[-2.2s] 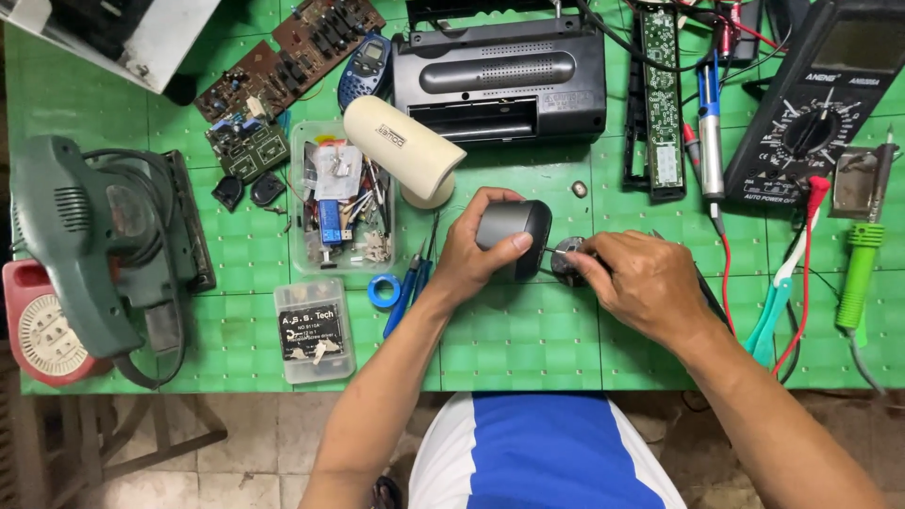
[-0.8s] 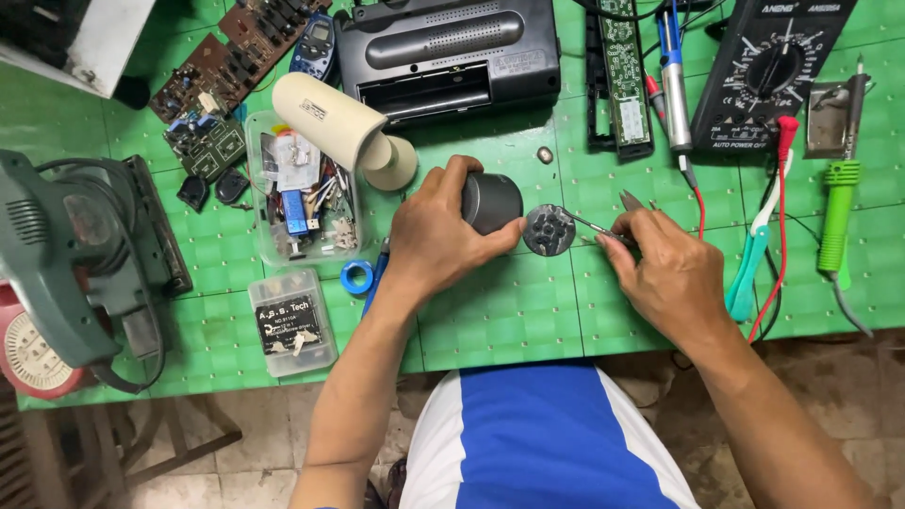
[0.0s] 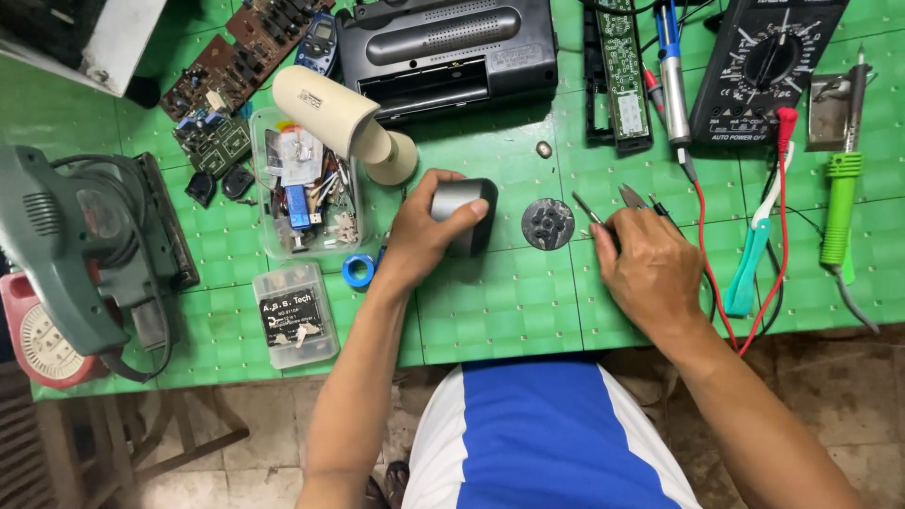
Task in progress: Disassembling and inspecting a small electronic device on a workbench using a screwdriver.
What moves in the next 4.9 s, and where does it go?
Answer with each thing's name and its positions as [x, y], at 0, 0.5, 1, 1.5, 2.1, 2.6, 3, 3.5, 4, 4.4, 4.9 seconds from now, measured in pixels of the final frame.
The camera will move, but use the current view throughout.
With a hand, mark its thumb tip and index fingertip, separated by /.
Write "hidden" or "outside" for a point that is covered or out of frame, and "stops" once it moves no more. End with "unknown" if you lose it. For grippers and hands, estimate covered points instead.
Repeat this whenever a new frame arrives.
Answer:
small round gray and black speaker: [464, 215] [475, 231] [484, 234] stops
thin metal precision screwdriver: [601, 225] [578, 196] stops
left hand: [488, 207]/[467, 184] [491, 210]/[482, 203] [499, 212]/[494, 209] [495, 211]/[494, 207] [489, 217]/[490, 205] [501, 239]/[492, 202] [504, 241]/[494, 201] [504, 238]/[494, 200] [495, 226]/[492, 205] [491, 218]/[496, 213] [490, 220]/[494, 212]
right hand: [593, 230]/[613, 232] [491, 288]/[509, 186] [491, 279]/[493, 190] [489, 279]/[491, 191] [494, 282]/[508, 172] [491, 285]/[501, 196] [494, 288]/[503, 198] [492, 285]/[503, 197] [501, 284]/[496, 192] [507, 279]/[487, 195] [507, 280]/[488, 192]

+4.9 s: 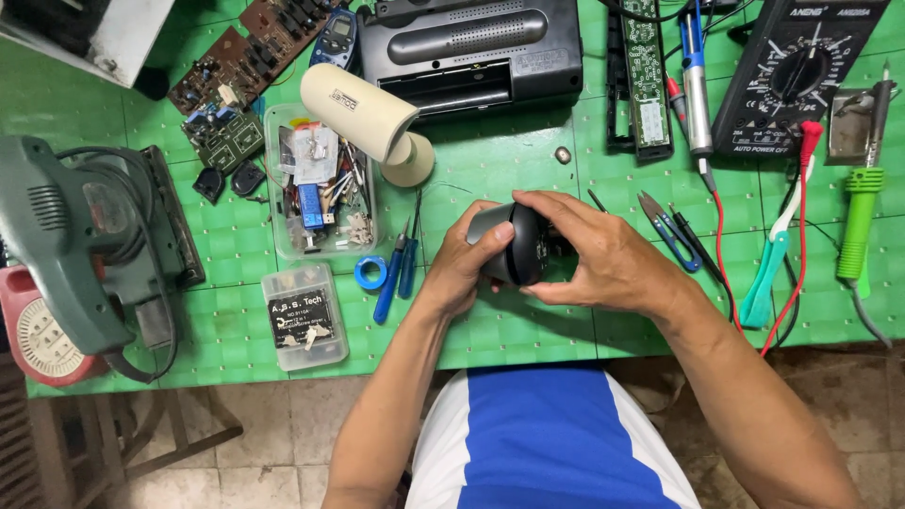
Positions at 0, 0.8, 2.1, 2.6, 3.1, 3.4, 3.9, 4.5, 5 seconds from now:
small round gray and black speaker: [511, 243] [509, 244] [514, 250] [513, 258] stops
left hand: [510, 226]/[512, 218] [514, 238]/[508, 208] [527, 285]/[518, 194] [533, 291]/[521, 212] [542, 296]/[525, 214] [542, 296]/[524, 217] [542, 301]/[520, 216] [540, 307]/[516, 218] [535, 300]/[516, 221]
right hand: [528, 288]/[513, 198] [528, 288]/[516, 202] [532, 300]/[518, 206] [525, 310]/[524, 214] [529, 305]/[524, 219] [533, 305]/[530, 220] [531, 303]/[531, 222] [538, 307]/[535, 193] [537, 309]/[533, 214]

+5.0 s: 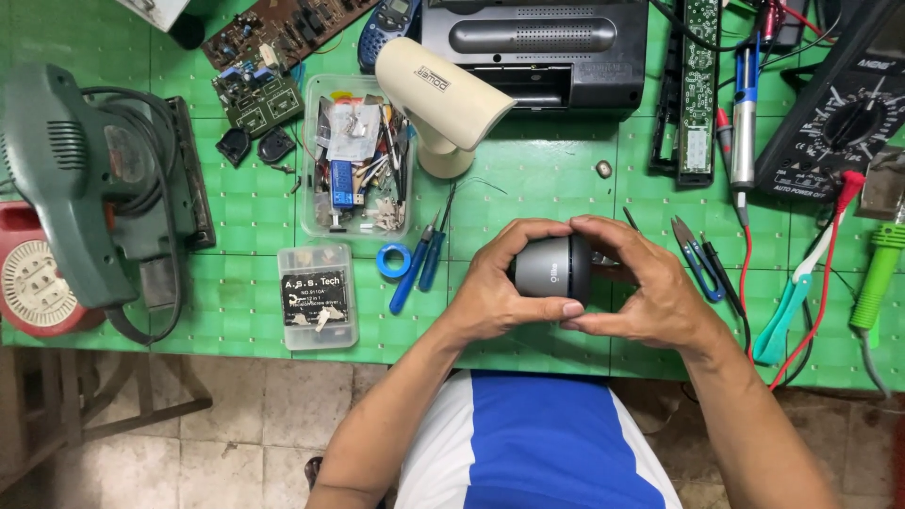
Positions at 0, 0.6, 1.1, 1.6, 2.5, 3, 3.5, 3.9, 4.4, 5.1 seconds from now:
small round gray and black speaker: [553, 270] [554, 271] [557, 269] [555, 275] [573, 283] [553, 271] [542, 270] [525, 273] [550, 275] [568, 291]
left hand: [578, 313]/[567, 230] [579, 315]/[566, 230] [583, 317]/[567, 225] [569, 313]/[569, 227] [526, 290]/[572, 240] [502, 271]/[566, 230] [496, 271]/[556, 231] [468, 269]/[512, 243] [512, 276]/[573, 238] [534, 324]/[572, 246]
right hand: [569, 321]/[579, 225] [575, 323]/[581, 226] [577, 321]/[582, 222] [562, 329]/[598, 211] [536, 307]/[649, 211] [508, 325]/[618, 227] [525, 337]/[626, 219] [524, 335]/[627, 216] [527, 335]/[626, 211] [566, 351]/[615, 213]

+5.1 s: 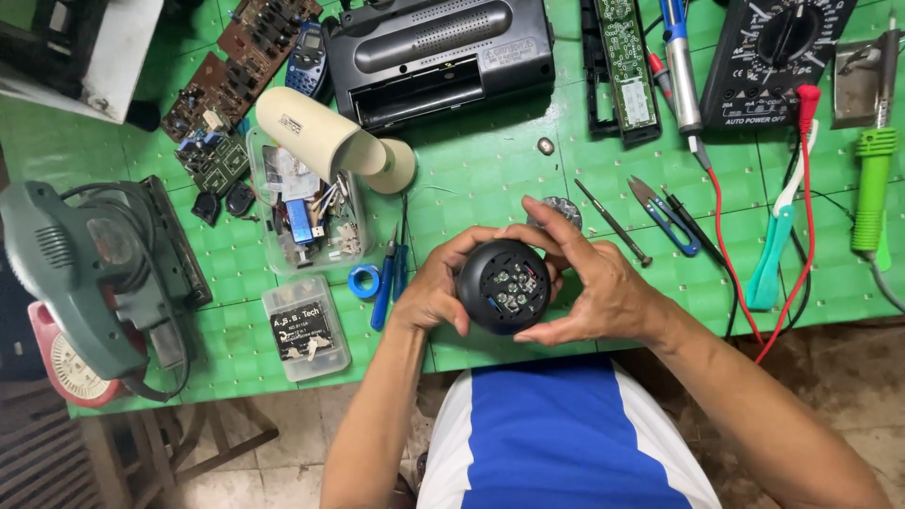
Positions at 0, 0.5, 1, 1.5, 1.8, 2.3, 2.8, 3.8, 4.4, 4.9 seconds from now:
small round gray and black speaker: [503, 286] [511, 265] [503, 259] [507, 259] [508, 257] [506, 261] [511, 266] stops
thin metal precision screwdriver: [612, 222] [612, 222] [612, 222] [612, 222] [612, 222] [612, 222] [613, 224] [517, 228] [518, 234] [518, 239]
left hand: [467, 327]/[507, 238] [488, 295]/[488, 225] [522, 310]/[470, 221] [532, 295]/[476, 222] [531, 304]/[479, 216] [533, 292]/[484, 217] [523, 307]/[504, 223] stops
right hand: [520, 343]/[529, 199] [512, 311]/[543, 191] [492, 295]/[556, 204] [519, 277]/[559, 205] [519, 273]/[560, 208] [601, 258]/[617, 233] [623, 221]/[628, 220] [566, 228]/[574, 244] [551, 235]/[543, 245] [525, 245]/[569, 244]

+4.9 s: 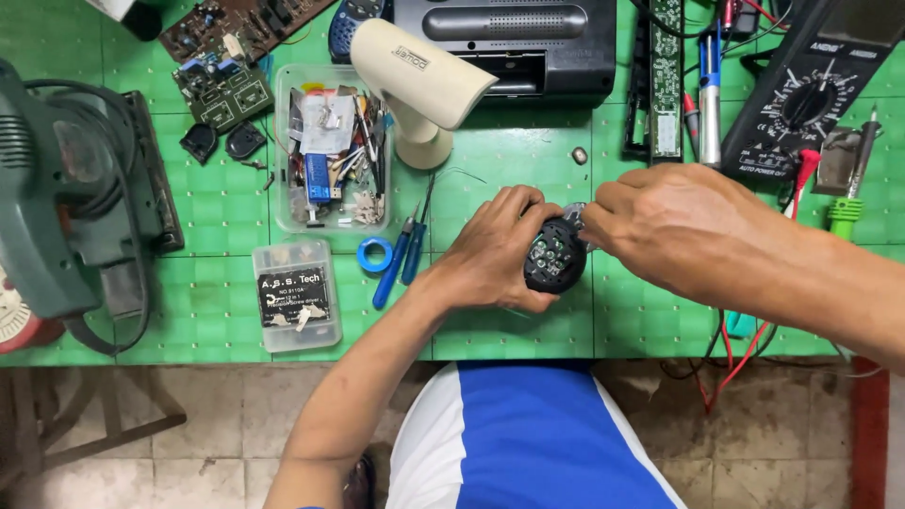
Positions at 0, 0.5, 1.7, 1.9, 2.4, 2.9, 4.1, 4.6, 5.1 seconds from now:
small round gray and black speaker: [550, 256] [551, 258] [552, 261] [551, 262] [552, 263] [552, 268] [551, 263] [538, 247] [534, 242]
left hand: [548, 301]/[559, 211] [548, 303]/[559, 213] [553, 306]/[559, 219] [549, 308]/[557, 220] [551, 311]/[558, 221] [549, 312]/[558, 224] [549, 308]/[552, 221] [534, 289]/[540, 203] [527, 277]/[530, 196]
right hand: [582, 233]/[627, 239] [591, 216]/[643, 251] [574, 238]/[624, 236] [617, 221]/[625, 249] [577, 249]/[632, 246] [609, 229]/[613, 250] [597, 228]/[626, 247] [599, 244]/[621, 230] [625, 231]/[616, 232]

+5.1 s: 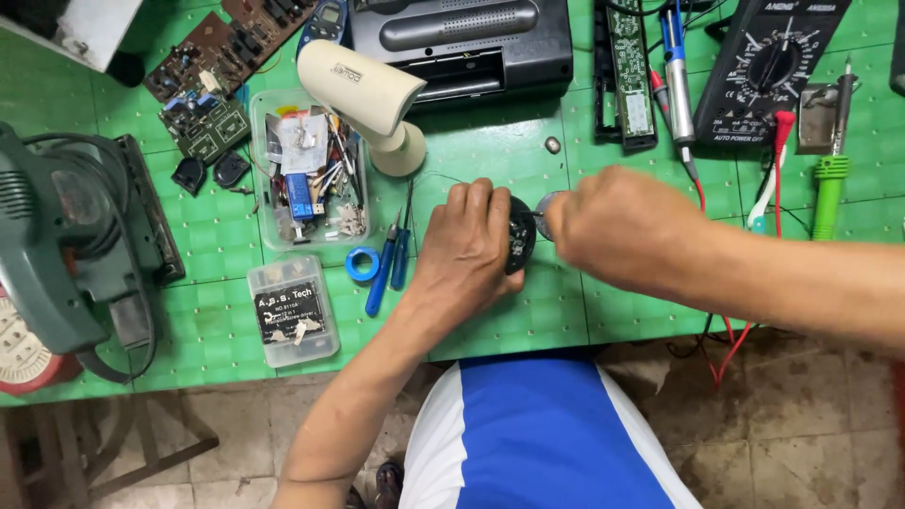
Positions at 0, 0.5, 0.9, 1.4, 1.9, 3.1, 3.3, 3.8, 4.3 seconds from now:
left hand: [512, 272]/[501, 192] [520, 269]/[503, 191] [522, 272]/[504, 190] [533, 268]/[509, 192] [533, 268]/[503, 194] [528, 278]/[500, 199] [530, 279]/[499, 202] [526, 279]/[498, 217] [528, 277]/[501, 201]
right hand: [597, 216]/[589, 218] [598, 208]/[601, 216] [581, 210]/[605, 232] [545, 204]/[606, 220] [588, 196]/[592, 208] [566, 199]/[563, 213] [571, 204]/[561, 208] [554, 201]/[559, 220] [570, 187]/[568, 210]

